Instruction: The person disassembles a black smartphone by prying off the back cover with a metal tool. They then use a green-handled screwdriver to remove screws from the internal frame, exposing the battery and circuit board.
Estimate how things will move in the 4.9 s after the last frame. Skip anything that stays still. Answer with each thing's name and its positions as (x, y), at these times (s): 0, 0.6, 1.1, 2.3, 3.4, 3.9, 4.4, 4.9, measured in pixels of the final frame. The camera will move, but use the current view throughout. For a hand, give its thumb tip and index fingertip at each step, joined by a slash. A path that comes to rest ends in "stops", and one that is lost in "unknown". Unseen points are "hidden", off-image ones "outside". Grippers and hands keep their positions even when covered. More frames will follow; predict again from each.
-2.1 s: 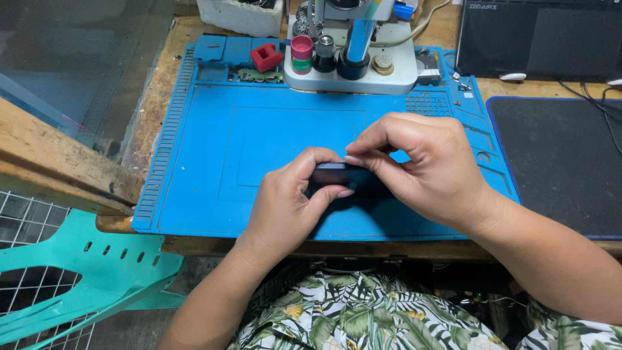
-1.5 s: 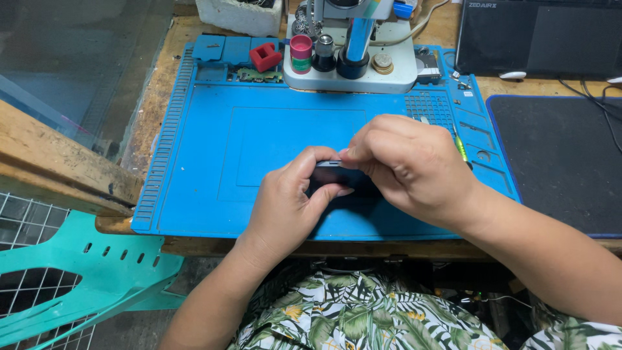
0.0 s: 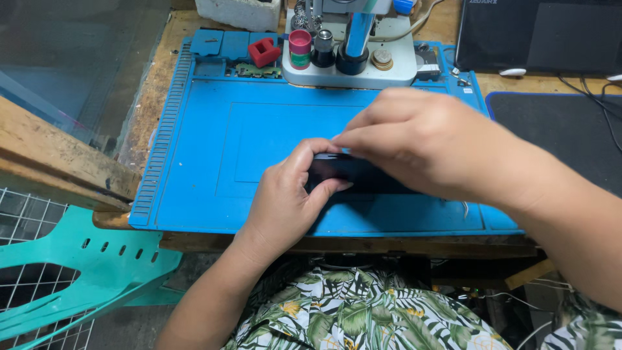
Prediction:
black smartphone: (371, 176) (354, 179) (370, 172) (375, 171) (378, 169) (380, 173) (369, 175) (377, 176)
SIM card tray: hidden hidden (340, 135) (382, 108) (394, 105) stops
left hand: (344, 182)/(336, 152) (333, 178)/(330, 157) (336, 176)/(326, 153) (338, 177)/(324, 155) (332, 179)/(324, 169) (333, 182)/(337, 148) (343, 185)/(339, 156) (344, 185)/(344, 154)
right hand: (371, 162)/(343, 146) (350, 181)/(354, 167) (352, 131)/(334, 113) (408, 121)/(403, 107) (339, 174)/(343, 160) (334, 176)/(349, 156) (369, 179)/(379, 159) (391, 180)/(408, 160)

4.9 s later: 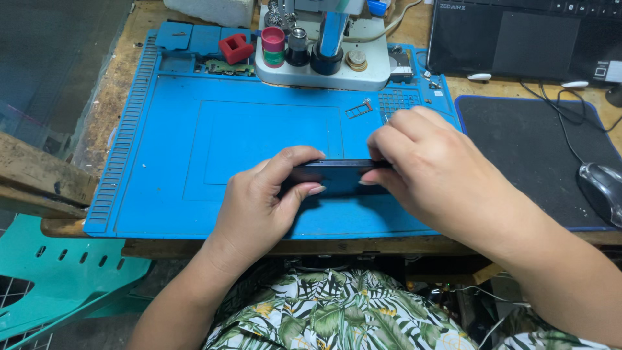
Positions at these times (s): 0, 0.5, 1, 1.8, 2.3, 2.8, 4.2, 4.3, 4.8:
black smartphone: (350, 177) (359, 176) (361, 176) (371, 151) (352, 150) (354, 149) (360, 141) stops
left hand: (318, 185)/(317, 154) (316, 184)/(317, 154) (318, 187)/(317, 157) (331, 186)/(319, 165) (351, 86)/(378, 141) (345, 107)/(396, 101) (330, 97)/(396, 86) (335, 106)/(397, 92) (328, 100)/(395, 96)
right hand: (363, 180)/(380, 160) (391, 180)/(415, 152) (402, 187)/(429, 158) (410, 136)/(456, 97) (360, 141)/(391, 86) (365, 135)/(394, 77) (376, 130)/(410, 66) (375, 129)/(411, 68) (374, 121)/(427, 70)

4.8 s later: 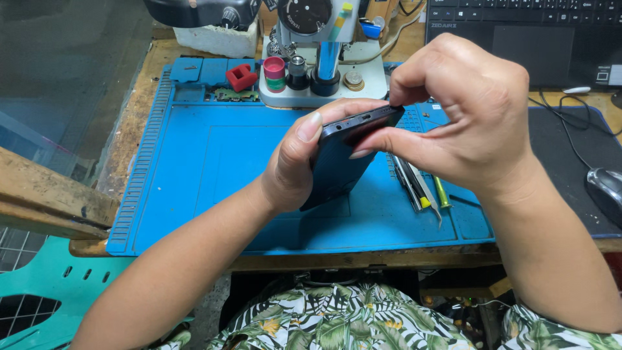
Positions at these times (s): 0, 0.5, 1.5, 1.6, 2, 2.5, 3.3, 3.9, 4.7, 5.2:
black smartphone: (345, 158) (341, 158) (345, 157) (345, 158) (344, 154) (352, 168) (342, 174) (343, 175) (352, 175) (343, 172)
left hand: (308, 126)/(377, 116) (300, 125)/(366, 94) (306, 130)/(388, 104) (309, 132)/(387, 103) (301, 127)/(381, 100) (348, 135)/(379, 77) (343, 111)/(362, 86) (351, 124)/(359, 87) (369, 128)/(375, 73) (364, 129)/(369, 89)
right hand: (354, 141)/(397, 94) (354, 136)/(392, 96) (368, 148)/(388, 117) (366, 153)/(386, 128) (361, 169)/(369, 150) (368, 145)/(376, 106) (349, 101)/(361, 90) (342, 86)/(362, 89) (359, 87)/(378, 80) (332, 268)/(346, 212)

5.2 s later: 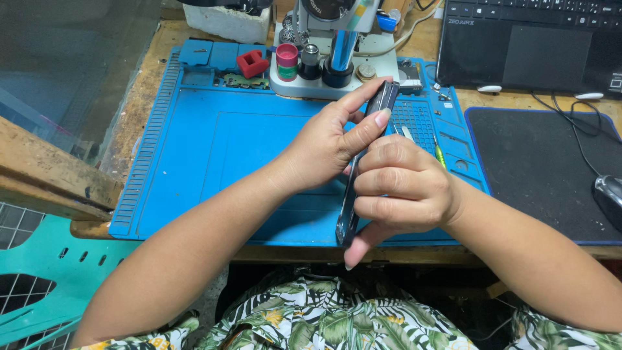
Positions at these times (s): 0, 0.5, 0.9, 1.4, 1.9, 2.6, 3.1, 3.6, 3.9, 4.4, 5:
black smartphone: (360, 163) (353, 153) (357, 143) (382, 164) (390, 117) (383, 108) (373, 116) (359, 128) (362, 134) (355, 151) (359, 134)
left hand: (384, 119)/(389, 78) (372, 108)/(377, 85) (367, 106)/(377, 95) (372, 121)/(361, 107) (367, 154)/(381, 107) (361, 136)/(381, 105) (352, 126)/(379, 102) (339, 109)/(374, 114) (343, 111)/(376, 130) (336, 136)/(382, 110) (349, 102)/(380, 111)
right hand: (344, 261)/(362, 205) (319, 242)/(350, 194) (317, 226)/(343, 206) (465, 122)/(430, 123) (466, 9)/(419, 60) (427, 5)/(406, 50) (364, 87)/(392, 64) (326, 71)/(368, 68) (324, 94)/(355, 69) (313, 146)/(360, 87) (355, 52)/(379, 51)

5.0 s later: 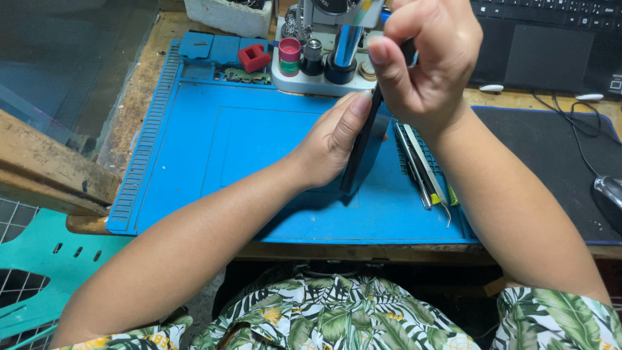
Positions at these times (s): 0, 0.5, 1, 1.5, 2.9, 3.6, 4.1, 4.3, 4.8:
black smartphone: (368, 131) (370, 136) (375, 146) (369, 164) (362, 95) (363, 116) (370, 116) (371, 116) (349, 125)
left hand: (359, 99)/(387, 108) (368, 111)/(392, 86) (367, 118)/(394, 135) (349, 141)/(390, 143) (362, 146)/(338, 28) (372, 135)/(361, 43) (377, 139)/(362, 48) (378, 141)/(363, 50) (354, 82)/(343, 40)
right hand: (370, 47)/(392, 47) (376, 39)/(398, 52) (379, 134)/(388, 80) (358, 117)/(387, 103) (360, 168)/(366, 95) (367, 115)/(378, 80) (383, 114)/(392, 92) (387, 120)/(396, 95) (366, 199)/(370, 151)

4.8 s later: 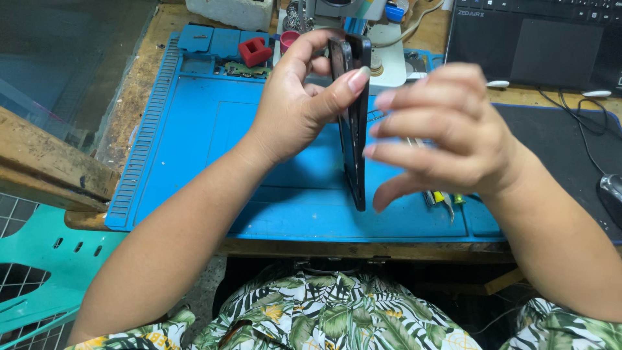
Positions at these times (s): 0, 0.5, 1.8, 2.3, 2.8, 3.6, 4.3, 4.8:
black smartphone: (354, 122) (355, 124) (356, 114) (355, 115) (347, 111) (353, 133) (340, 125) (351, 122)
left hand: (359, 78)/(348, 34) (366, 76)/(368, 45) (362, 64)/(370, 45) (363, 66)/(373, 43) (347, 47)/(364, 57) (358, 80)/(368, 97) (345, 55)/(356, 75) (353, 73)/(352, 47)
right hand: (371, 197)/(376, 148) (367, 176)/(363, 185) (329, 217)/(344, 201) (315, 214)/(340, 210) (309, 213)/(343, 203) (308, 250)/(347, 218) (345, 223)/(340, 164) (344, 143)/(340, 73)

